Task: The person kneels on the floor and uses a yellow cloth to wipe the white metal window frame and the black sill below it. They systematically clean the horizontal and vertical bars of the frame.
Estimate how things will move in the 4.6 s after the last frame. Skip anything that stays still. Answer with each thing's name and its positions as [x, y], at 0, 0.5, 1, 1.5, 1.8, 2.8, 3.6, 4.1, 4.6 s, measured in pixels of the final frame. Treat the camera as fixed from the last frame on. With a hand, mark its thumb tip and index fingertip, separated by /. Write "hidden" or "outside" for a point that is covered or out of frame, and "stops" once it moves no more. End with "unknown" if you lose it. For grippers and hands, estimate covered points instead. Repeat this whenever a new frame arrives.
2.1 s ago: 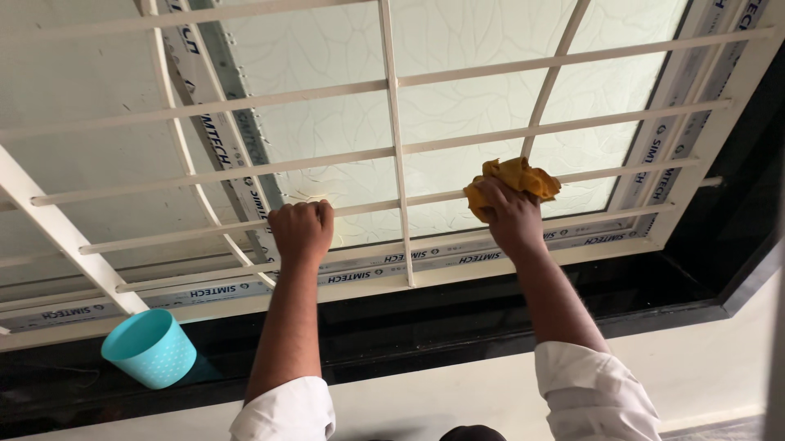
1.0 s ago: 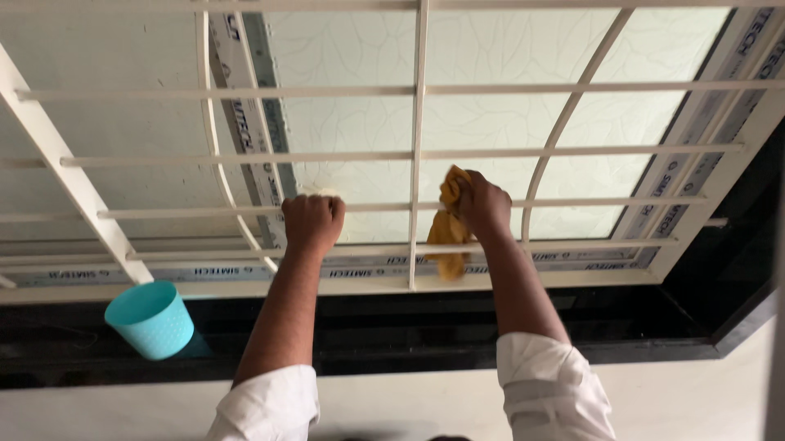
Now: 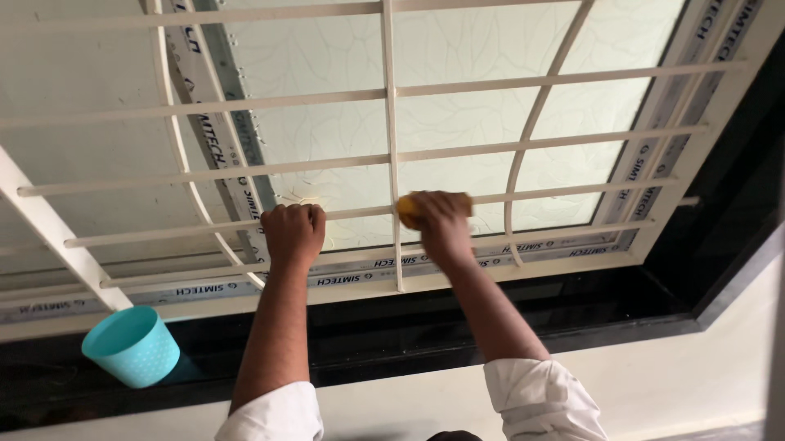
yellow cloth: [433, 208] [475, 222] [436, 224] [507, 191] [497, 180] [495, 184] [507, 182] [521, 189] [512, 192]
right hand: [414, 215]/[413, 198] [469, 217]/[469, 199] [477, 206]/[468, 206] [522, 186]/[545, 176] [511, 165]/[531, 162] [493, 164]/[503, 159] [522, 168]/[516, 173] [545, 177]/[549, 162] [553, 162]/[551, 168]

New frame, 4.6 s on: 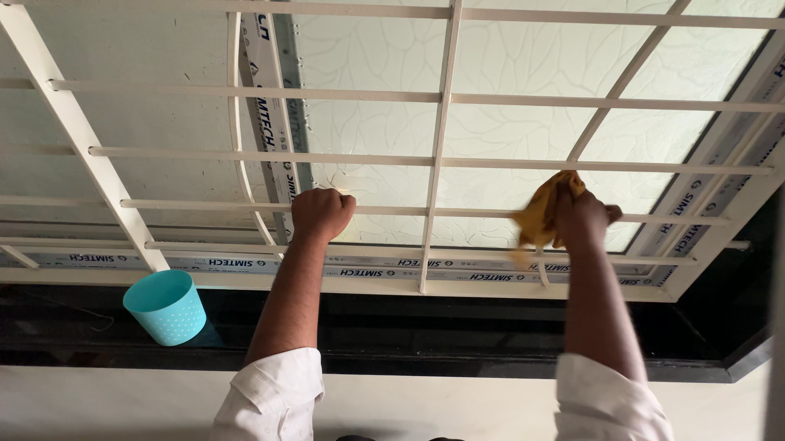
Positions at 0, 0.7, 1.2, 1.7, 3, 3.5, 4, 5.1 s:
yellow cloth: [547, 211] [538, 223] [530, 227] [532, 224] [547, 225] [540, 222] [537, 234] [536, 245]
right hand: [595, 186]/[591, 192] [546, 201]/[549, 197] [533, 201]/[551, 206] [565, 196]/[544, 205] [548, 170]/[552, 182] [540, 188]/[548, 201] [520, 240]/[545, 226] [550, 240]/[552, 233]

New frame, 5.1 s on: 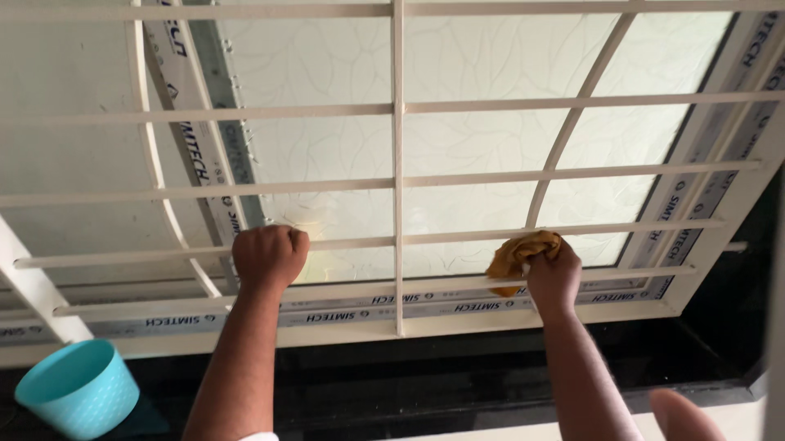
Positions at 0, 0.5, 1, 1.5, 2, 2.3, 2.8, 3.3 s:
yellow cloth: [521, 255] [514, 261] [518, 267] [513, 269] [524, 273] [541, 282] [533, 287] [528, 295]
right hand: [536, 248]/[536, 240] [528, 263]/[536, 244] [523, 269]/[535, 247] [522, 269]/[536, 249] [531, 292]/[533, 264] [548, 311]/[548, 291] [533, 305]/[545, 291] [535, 311]/[543, 302]

